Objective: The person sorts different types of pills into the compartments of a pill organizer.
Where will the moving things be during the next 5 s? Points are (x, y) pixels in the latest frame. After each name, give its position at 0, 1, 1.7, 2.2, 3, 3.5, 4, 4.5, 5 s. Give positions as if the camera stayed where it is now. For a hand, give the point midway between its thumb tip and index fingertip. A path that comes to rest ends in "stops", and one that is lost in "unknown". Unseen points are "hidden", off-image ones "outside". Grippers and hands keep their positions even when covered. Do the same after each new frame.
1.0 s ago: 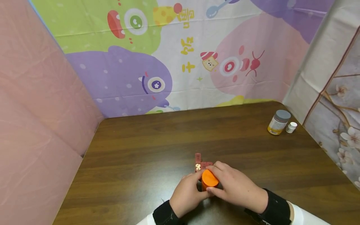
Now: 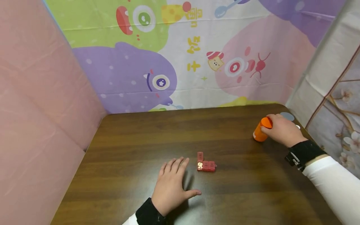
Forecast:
left hand: (192, 172) (194, 167) (200, 158) (199, 161) (201, 162) (201, 162) (203, 162) (204, 165) (205, 161)
right hand: (258, 124) (223, 145) (205, 164) stops

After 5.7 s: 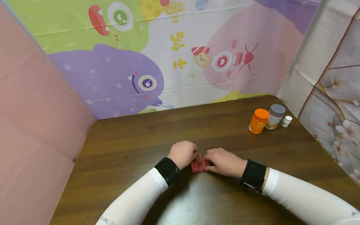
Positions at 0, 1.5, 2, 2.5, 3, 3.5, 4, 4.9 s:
red pill organizer: (200, 166) (200, 169) (193, 170) stops
grey pill bottle with white and yellow label: (273, 120) (273, 120) (273, 120) (273, 120) (271, 121) (279, 113) (252, 130) (199, 188)
grey bottle cap with orange inside: (277, 110) (277, 110) (277, 110) (277, 110) (276, 111) (290, 105) (260, 119) (200, 179)
left hand: (194, 152) (187, 175) unknown
right hand: (202, 164) (201, 163) (207, 151) (269, 103) (264, 110) (278, 103) (247, 119) (191, 177)

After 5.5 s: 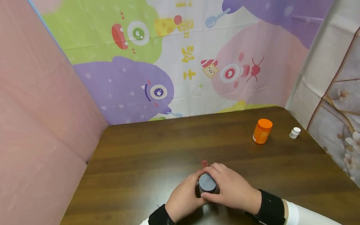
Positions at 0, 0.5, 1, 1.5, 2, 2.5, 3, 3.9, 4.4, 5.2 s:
grey bottle cap with orange inside: (208, 182) (208, 181) (207, 182) (208, 182) (208, 181) (208, 180) (208, 182) (220, 166) (237, 168) (237, 174)
right hand: (199, 180) (200, 179) (199, 178) (199, 179) (200, 179) (198, 179) (199, 178) (211, 163) (231, 168) (229, 170)

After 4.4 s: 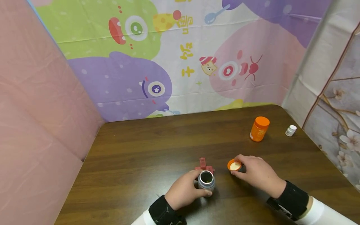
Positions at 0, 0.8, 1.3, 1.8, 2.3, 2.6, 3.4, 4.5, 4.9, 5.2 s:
grey pill bottle with white and yellow label: (206, 182) (206, 183) (205, 183) (192, 169) (192, 164) (192, 165) (196, 165) stops
left hand: (208, 180) (207, 180) (207, 180) (194, 165) (191, 162) (192, 162) (195, 162) (195, 161) stops

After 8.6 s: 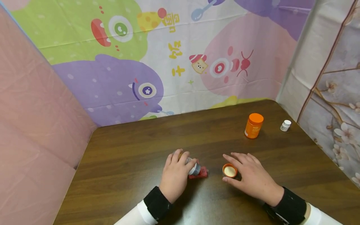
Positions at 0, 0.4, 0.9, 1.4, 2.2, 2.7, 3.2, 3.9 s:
grey pill bottle with white and yellow label: (192, 166) (191, 166) (191, 166) (194, 172) (201, 195) (205, 200) stops
left hand: (189, 163) (189, 162) (188, 162) (193, 167) (202, 188) (206, 195) stops

